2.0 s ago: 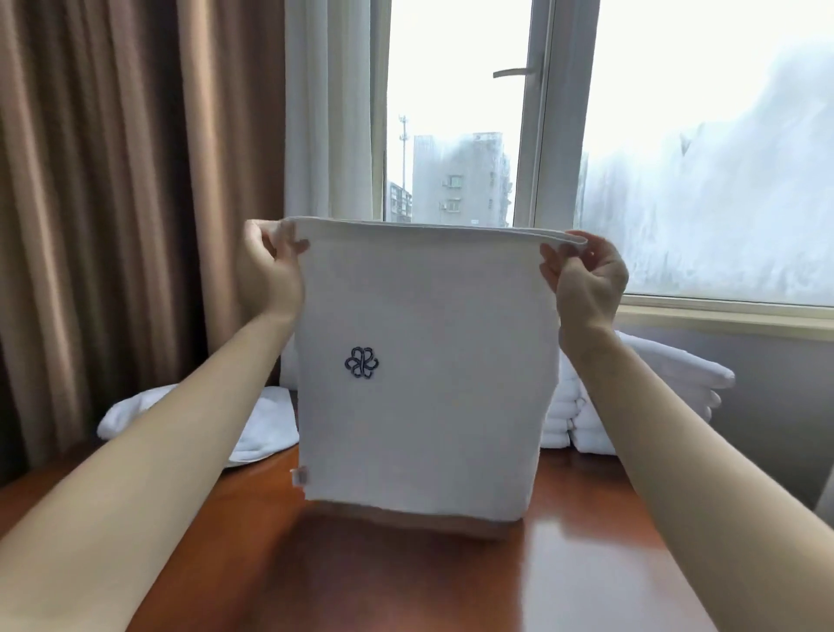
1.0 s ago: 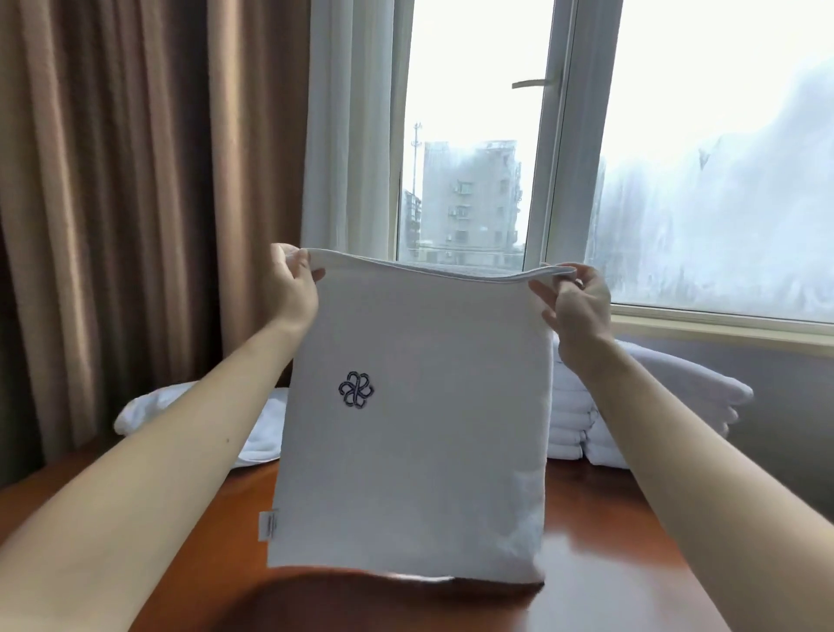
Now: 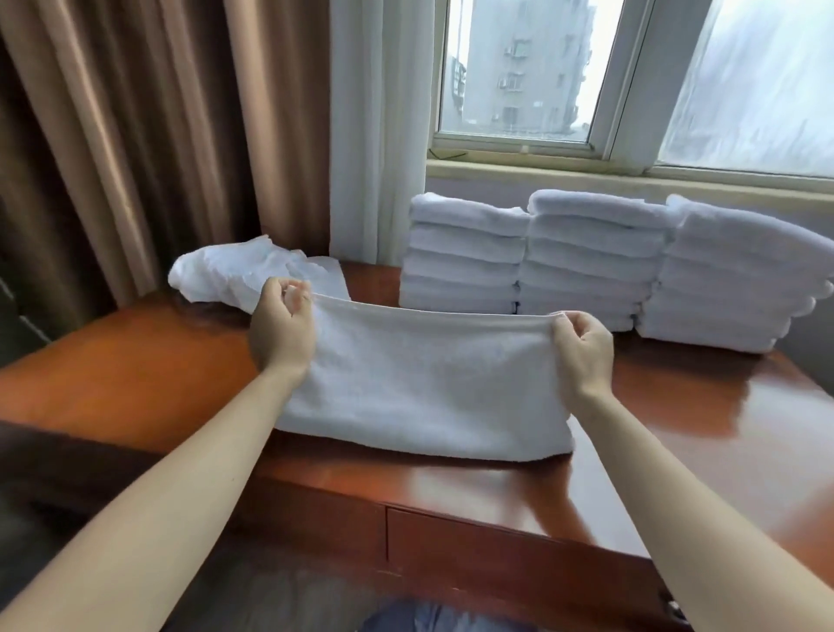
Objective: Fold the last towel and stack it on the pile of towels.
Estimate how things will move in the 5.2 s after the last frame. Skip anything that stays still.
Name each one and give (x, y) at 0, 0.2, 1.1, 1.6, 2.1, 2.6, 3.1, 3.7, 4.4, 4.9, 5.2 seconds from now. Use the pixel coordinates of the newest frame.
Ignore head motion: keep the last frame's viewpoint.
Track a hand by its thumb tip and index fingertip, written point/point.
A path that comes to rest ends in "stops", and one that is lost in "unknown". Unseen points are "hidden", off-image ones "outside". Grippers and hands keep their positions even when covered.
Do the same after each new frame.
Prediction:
white towel with dark blue flower logo: (430, 381) (431, 382) (429, 377) (427, 379) (429, 368) (430, 374) (429, 372) (427, 370) (429, 378) (441, 398) (447, 429)
left hand: (297, 284)/(301, 290) (312, 291)/(314, 299) (351, 313)/(341, 322) (337, 340)/(340, 346) (330, 318)/(327, 326) (336, 314)/(322, 336) (334, 355)/(316, 362) (322, 341)/(314, 359) (322, 364)/(336, 319) (430, 352)/(408, 363) (460, 386)/(454, 353)
right hand: (556, 316)/(545, 322) (547, 325)/(537, 332) (538, 328)/(536, 333) (528, 328)/(545, 346) (541, 335)/(540, 346) (535, 335)/(546, 341) (533, 360)/(544, 356) (546, 366)/(548, 376) (543, 389)/(538, 373) (519, 380)/(519, 400) (493, 388)/(472, 396)

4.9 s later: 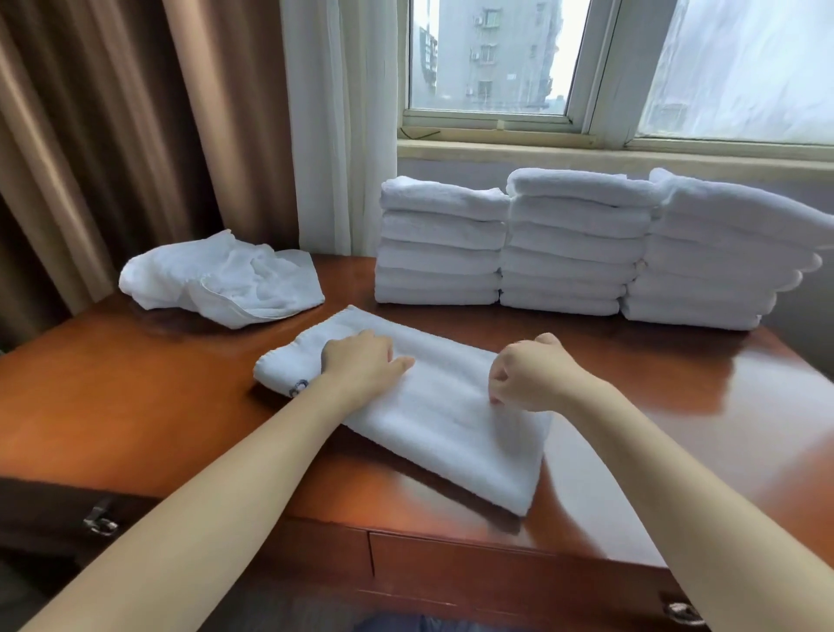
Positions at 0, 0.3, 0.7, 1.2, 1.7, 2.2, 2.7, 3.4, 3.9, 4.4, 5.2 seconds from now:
white towel with dark blue flower logo: (424, 401) (431, 436) (446, 457) (490, 420) (490, 419) (491, 431) (499, 446) (524, 379) (514, 376) (512, 384) (515, 387)
left hand: (410, 352)/(386, 364) (443, 387)/(435, 351) (468, 429)/(480, 399) (471, 366)/(469, 338) (478, 417)/(483, 396) (474, 516)/(476, 446) (419, 519)/(449, 496) (460, 341)/(467, 334) (464, 322)/(457, 343) (457, 346)/(437, 344) (457, 358)/(456, 345)
right hand: (505, 378)/(506, 398) (478, 390)/(456, 400) (490, 385)/(470, 375) (533, 359)/(514, 350) (517, 407)/(507, 389) (532, 496)/(513, 440) (570, 536)/(549, 512) (614, 331)/(589, 333) (579, 335)/(569, 356) (570, 355)/(599, 360) (585, 374)/(577, 359)

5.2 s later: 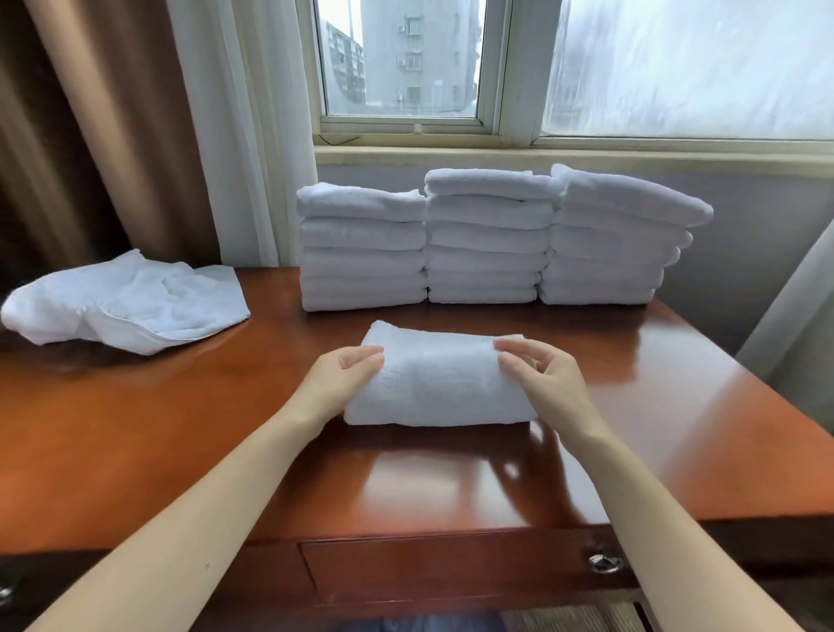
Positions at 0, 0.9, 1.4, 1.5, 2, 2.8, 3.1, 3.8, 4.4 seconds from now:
white towel with dark blue flower logo: (440, 378) (443, 384) (438, 388) (436, 387) (372, 257) (349, 146) (362, 166) (361, 185) (354, 174)
left hand: (383, 358)/(382, 345) (382, 387)/(389, 352) (382, 391)/(393, 351) (375, 389)/(387, 353) (297, 266)/(316, 218) (299, 149)/(308, 120) (321, 166)/(326, 147) (320, 187)/(318, 182) (296, 260)/(284, 219)
right hand: (501, 358)/(492, 344) (496, 399)/(499, 355) (502, 397)/(474, 357) (502, 393)/(469, 358) (442, 261)/(419, 229) (402, 147)/(385, 129) (414, 159)/(395, 150) (418, 176)/(409, 189) (345, 218)/(331, 200)

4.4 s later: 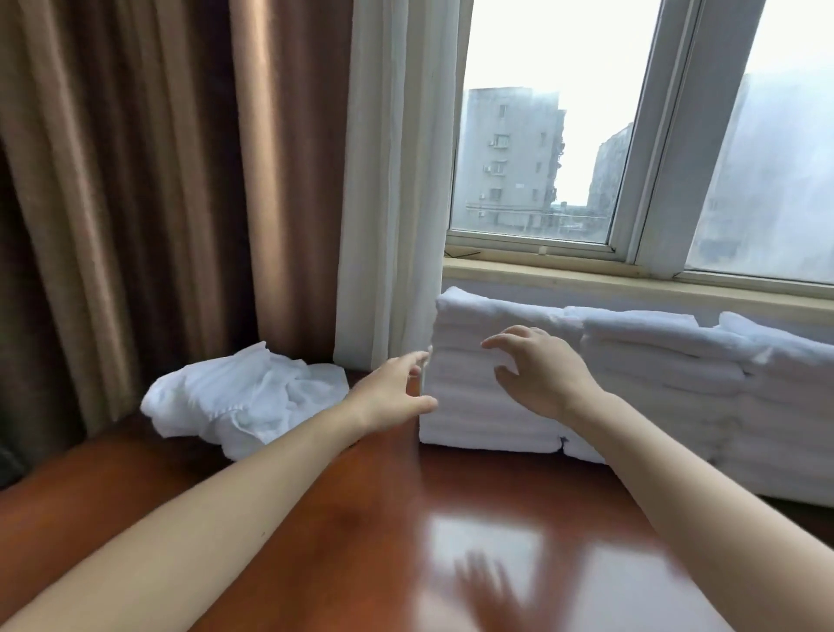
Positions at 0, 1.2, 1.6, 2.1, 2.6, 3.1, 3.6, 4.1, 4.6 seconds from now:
white towel with red flower logo: (276, 407) (296, 416) (320, 397) (363, 390) (393, 326) (490, 343) (579, 484) (577, 539) (593, 532)
crumpled white towel with dark red logo: (195, 394) (195, 394) (209, 428) (285, 468) (317, 465) (374, 496) (364, 488) stops
left hand: (436, 400)/(425, 349) (264, 471)/(262, 471) (272, 396)/(251, 414) (335, 292)/(342, 300) (332, 251)/(314, 268) (461, 265)/(452, 287) (514, 424)/(505, 451) (465, 556)/(453, 510) (486, 570)/(467, 552)
right hand: (498, 363)/(481, 339) (289, 495)/(277, 469) (333, 355)/(330, 366) (343, 336)/(349, 332) (400, 160)/(409, 156) (577, 172)/(595, 164) (618, 402)/(617, 395) (522, 631)/(507, 564) (511, 553)/(519, 511)

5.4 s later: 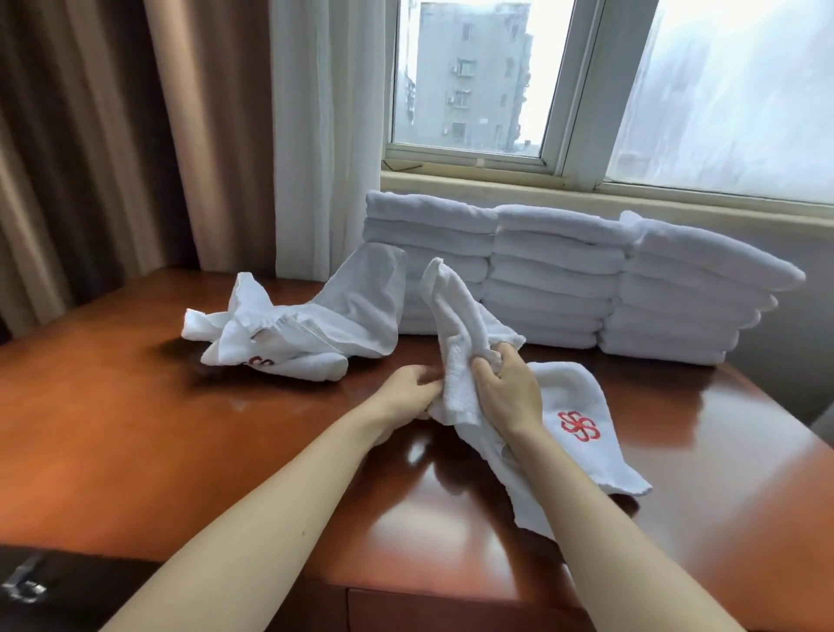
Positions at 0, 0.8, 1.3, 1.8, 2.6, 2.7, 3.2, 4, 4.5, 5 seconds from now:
white towel with red flower logo: (528, 410) (529, 447) (519, 435) (504, 417) (477, 406) (443, 400) (424, 381) (430, 412) (421, 386) (404, 401)
left hand: (453, 377)/(462, 386) (439, 348)/(435, 342) (416, 322)/(423, 320) (412, 271)/(431, 299) (388, 234)/(395, 237) (376, 221)/(386, 224) (449, 277)/(442, 246) (472, 333)/(465, 321) (432, 268)/(427, 263) (393, 285)/(384, 287)
right hand: (481, 358)/(484, 368) (475, 375)/(475, 348) (422, 326)/(434, 331) (407, 288)/(414, 291) (431, 264)/(461, 288) (433, 271)/(460, 293) (472, 260)/(460, 265) (481, 330)/(466, 324) (500, 328)/(492, 322) (473, 353)/(458, 325)

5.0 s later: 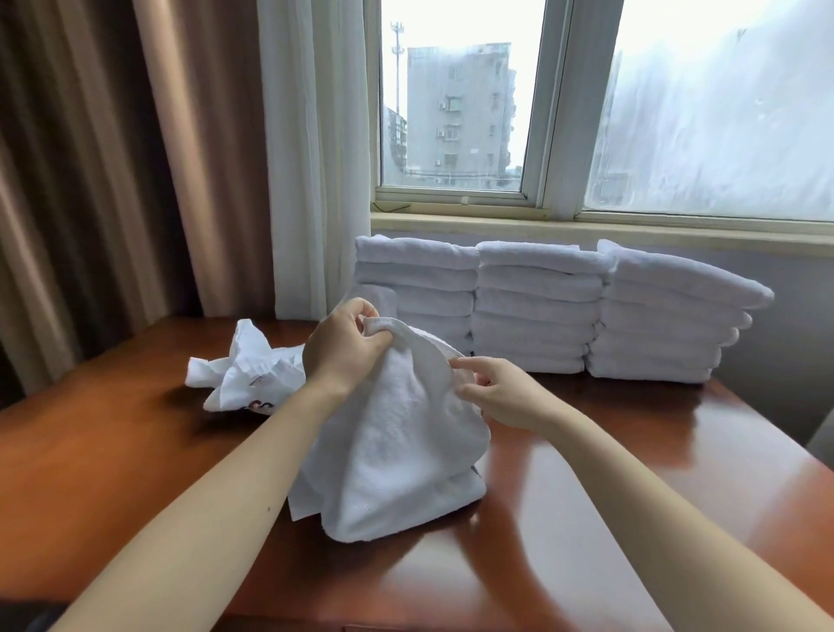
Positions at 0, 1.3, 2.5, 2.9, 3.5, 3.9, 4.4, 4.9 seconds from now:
white towel with red flower logo: (395, 437) (392, 390) (412, 399) (426, 397) (437, 383) (438, 368) (445, 265) (453, 355)
left hand: (380, 326)/(372, 329) (370, 256)/(371, 253) (369, 264)/(370, 266) (383, 293)/(382, 258) (358, 257)/(351, 263) (342, 229)/(340, 227) (300, 29)/(280, 36) (343, 226)/(334, 222)
right hand: (458, 386)/(444, 359) (532, 325)/(509, 345) (529, 321)/(552, 325) (607, 327)/(584, 336) (593, 279)/(615, 296) (613, 245)/(629, 243) (688, 82)/(681, 69) (625, 259)/(598, 260)

